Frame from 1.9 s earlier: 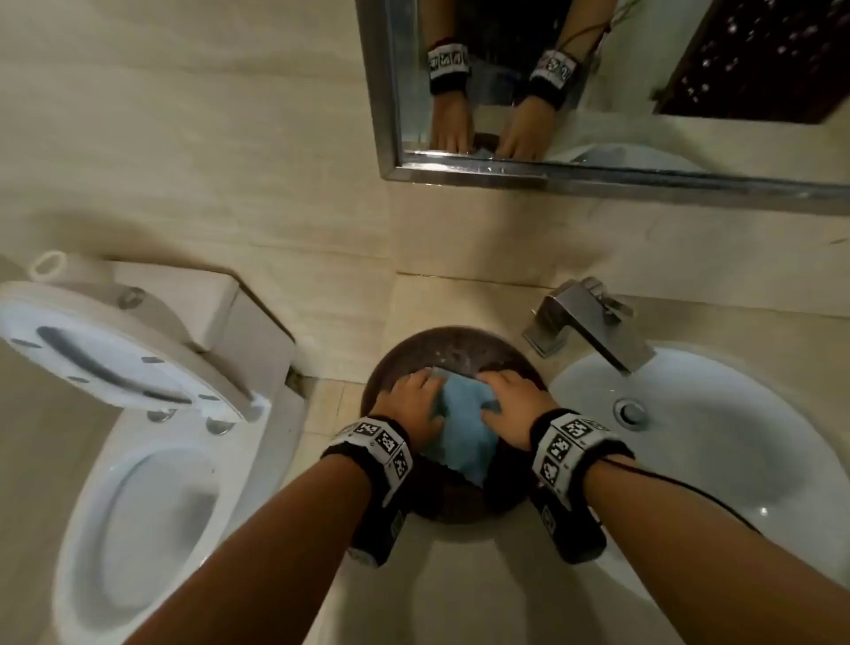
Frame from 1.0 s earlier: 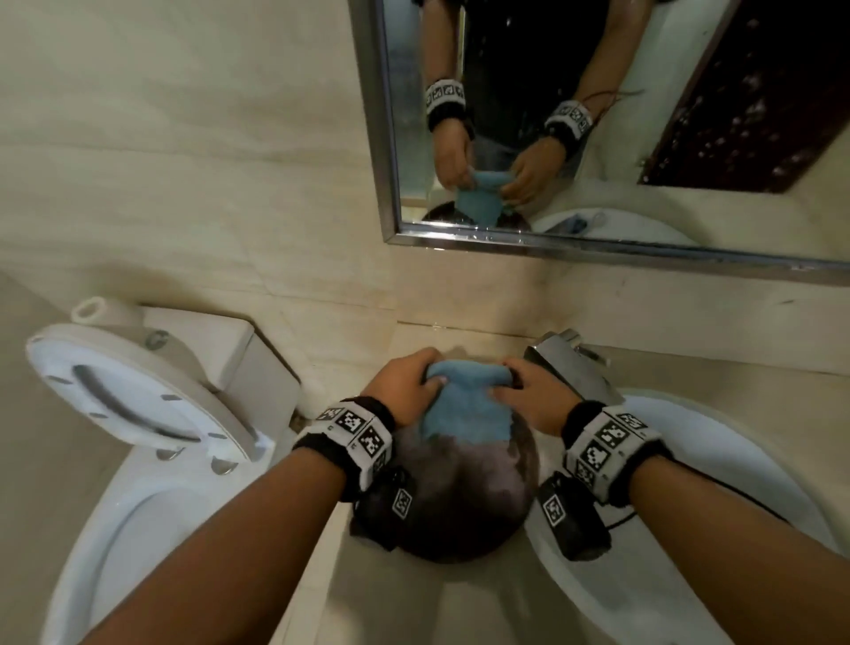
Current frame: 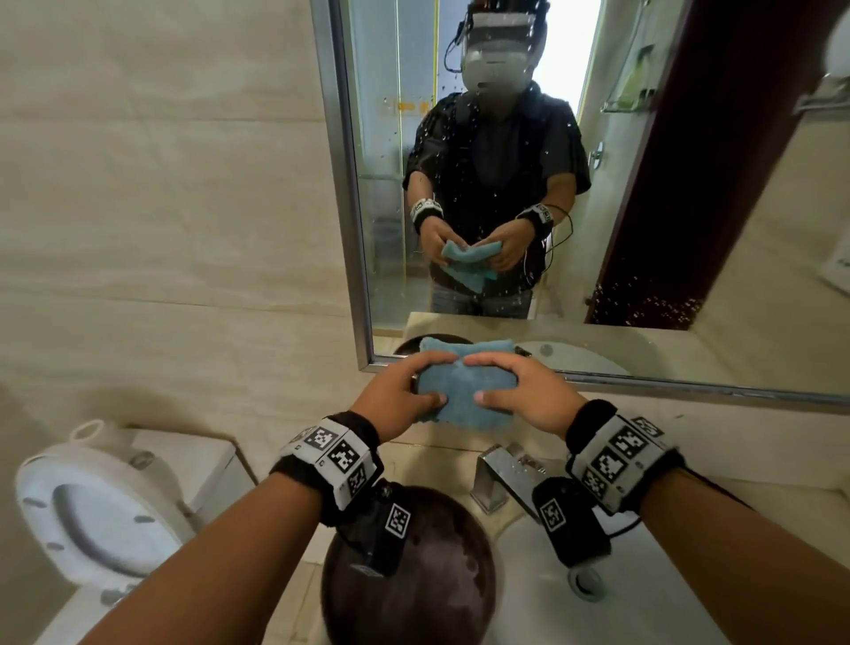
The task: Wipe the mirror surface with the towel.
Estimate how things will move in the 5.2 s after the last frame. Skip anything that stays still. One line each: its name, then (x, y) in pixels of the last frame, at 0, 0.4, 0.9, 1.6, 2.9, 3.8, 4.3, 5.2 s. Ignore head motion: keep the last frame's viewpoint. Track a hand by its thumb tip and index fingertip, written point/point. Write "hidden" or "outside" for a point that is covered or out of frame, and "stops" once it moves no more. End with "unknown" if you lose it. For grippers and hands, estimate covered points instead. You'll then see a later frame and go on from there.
light blue towel: (464, 384) (464, 374) (452, 322) (450, 208) outside outside outside outside
left hand: (445, 392)/(456, 356) (443, 370)/(445, 347) (467, 341)/(442, 281) (440, 224)/(444, 175) outside outside outside outside
right hand: (476, 396)/(463, 364) (474, 383)/(472, 373) (456, 336)/(449, 319) (446, 218)/(454, 176) outside outside outside outside

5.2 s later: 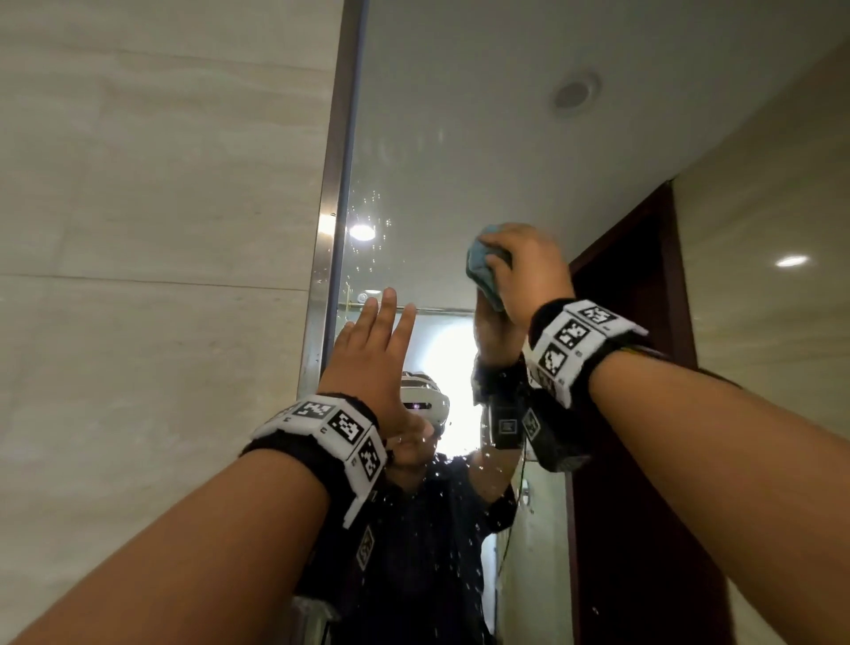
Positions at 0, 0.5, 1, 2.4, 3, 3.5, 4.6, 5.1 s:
light blue towel: (485, 262) (450, 259) (434, 358) (482, 380) (527, 346) (450, 376) (521, 359) (517, 413)
left hand: (432, 423)/(409, 298) (431, 422)/(408, 297) (435, 424)/(409, 297) (432, 428)/(410, 300) (431, 429)/(410, 299) (431, 448)/(410, 302) (424, 452)/(409, 303) (427, 458)/(410, 304)
right hand: (487, 259)/(473, 250) (463, 267)/(443, 253) (442, 384)/(425, 365) (491, 405)/(466, 366) (541, 366)/(522, 324) (464, 397)/(434, 361) (532, 379)/(512, 341) (535, 432)/(503, 400)

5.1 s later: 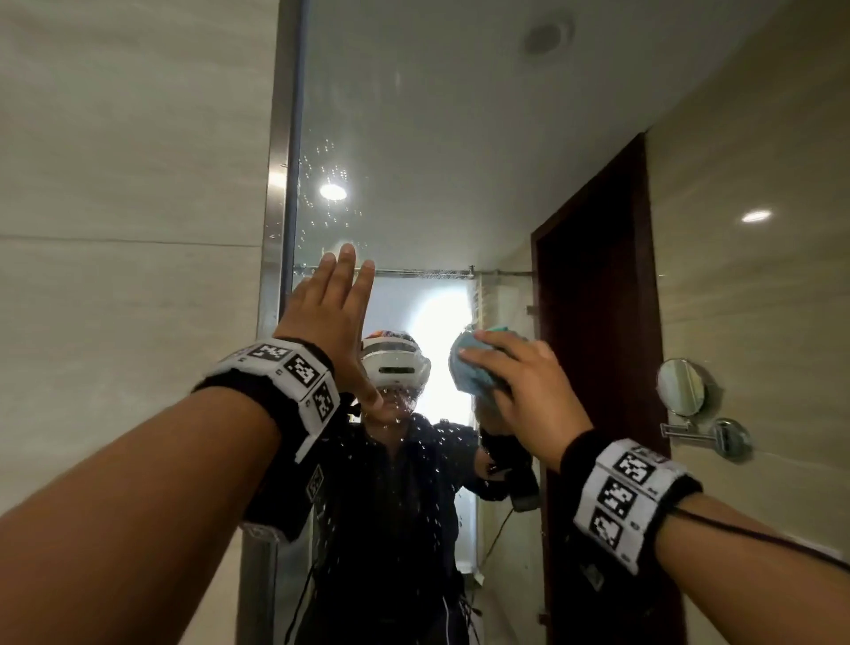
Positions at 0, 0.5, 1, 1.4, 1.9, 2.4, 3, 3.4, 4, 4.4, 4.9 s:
light blue towel: (474, 362) (549, 342) (466, 393) (452, 360) (477, 300) (451, 274) (404, 308) (420, 289) (371, 265) (346, 222) (359, 216)
left hand: (388, 407)/(367, 258) (388, 408)/(367, 258) (385, 405)/(366, 258) (387, 405)/(367, 258) (387, 404)/(366, 256) (385, 403)/(367, 258) (386, 393)/(367, 253) (411, 315)/(419, 260) (366, 320)/(371, 268) (332, 246)/(342, 188) (366, 256)/(375, 206)
right hand: (491, 379)/(461, 350) (547, 337)/(547, 309) (472, 432)/(448, 400) (460, 395)/(432, 361) (487, 321)/(472, 293) (455, 290)/(443, 267) (420, 331)/(382, 294) (428, 302)/(432, 269) (465, 287)/(457, 222) (421, 294)/(429, 216) (419, 293)/(429, 215)

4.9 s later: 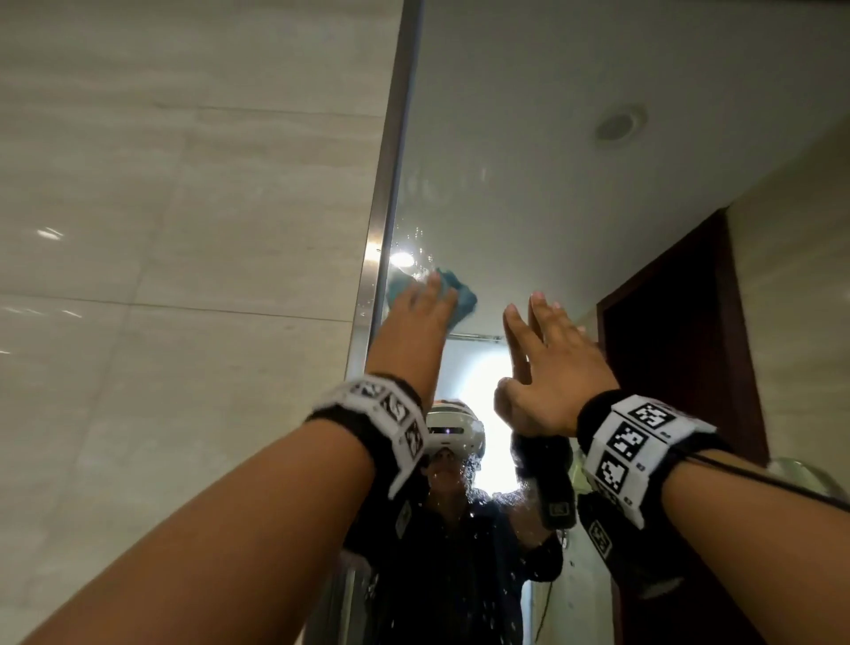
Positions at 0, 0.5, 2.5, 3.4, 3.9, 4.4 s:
light blue towel: (442, 297) (424, 279) (448, 240) (465, 298) (469, 310) (473, 322)
left hand: (446, 334)/(457, 288) (423, 301)/(438, 265) (428, 258)/(440, 224) (451, 314)/(463, 268) unknown
right hand: (499, 375)/(511, 299) (498, 372)/(511, 298) (474, 382)/(507, 286) (474, 379)/(511, 285) (472, 407)/(530, 303) (473, 409)/(528, 304)

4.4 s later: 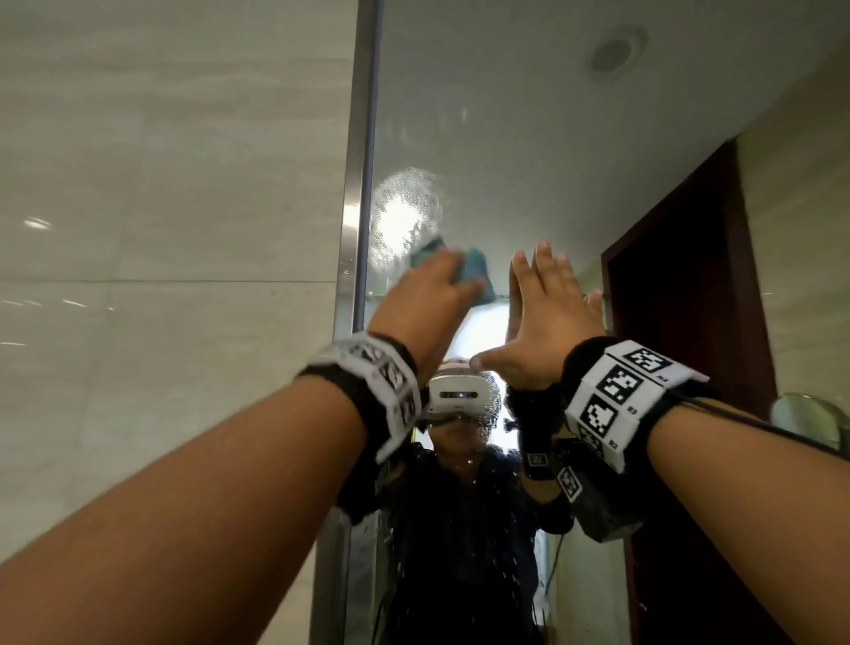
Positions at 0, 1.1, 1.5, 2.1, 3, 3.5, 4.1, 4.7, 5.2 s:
light blue towel: (461, 271) (419, 289) (404, 296) (426, 295) (456, 385) (414, 344) (411, 371) (466, 375) (458, 323)
right hand: (467, 360)/(518, 249) (437, 420)/(461, 291) (434, 421)/(461, 292) (438, 418)/(463, 291) (458, 423)/(501, 311) (452, 434)/(501, 312) (451, 434)/(500, 312) (504, 487)/(527, 341) (507, 488)/(530, 342)

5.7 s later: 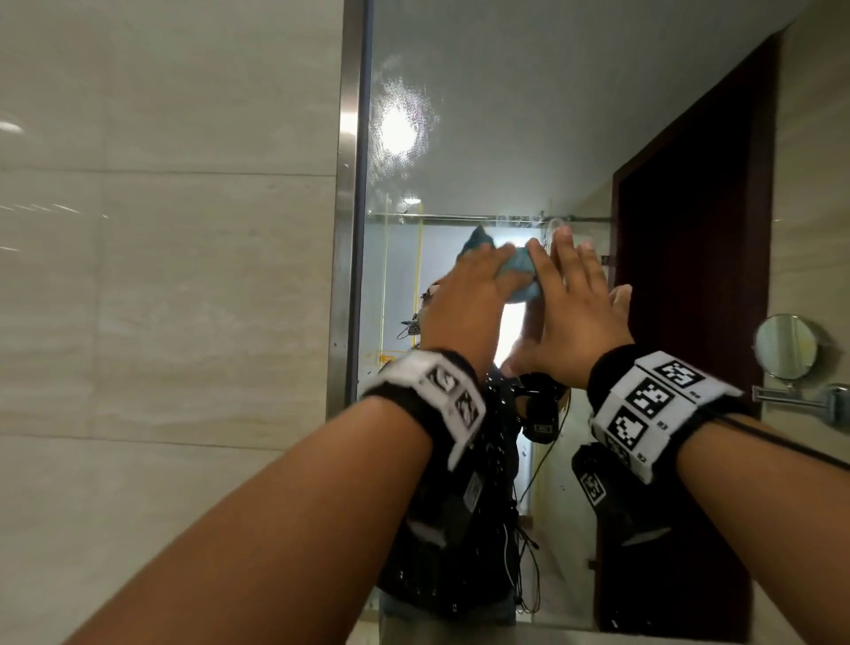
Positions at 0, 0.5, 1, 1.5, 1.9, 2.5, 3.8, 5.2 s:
light blue towel: (505, 266) (445, 315) (420, 340) (441, 339) (476, 286) (527, 336) (467, 344) (464, 460)
left hand: (512, 308)/(528, 265) (449, 350)/(462, 316) (408, 395)/(429, 358) (446, 407)/(461, 364) (466, 334)/(495, 291) (508, 384)/(543, 348) (450, 418)/(472, 363) (455, 480)/(472, 429)
right hand: (501, 374)/(535, 240) (498, 374)/(536, 239) (496, 376)/(534, 242) (498, 373)/(536, 238) (526, 376)/(595, 252) (532, 383)/(592, 254) (502, 389)/(530, 271) (464, 486)/(443, 398)

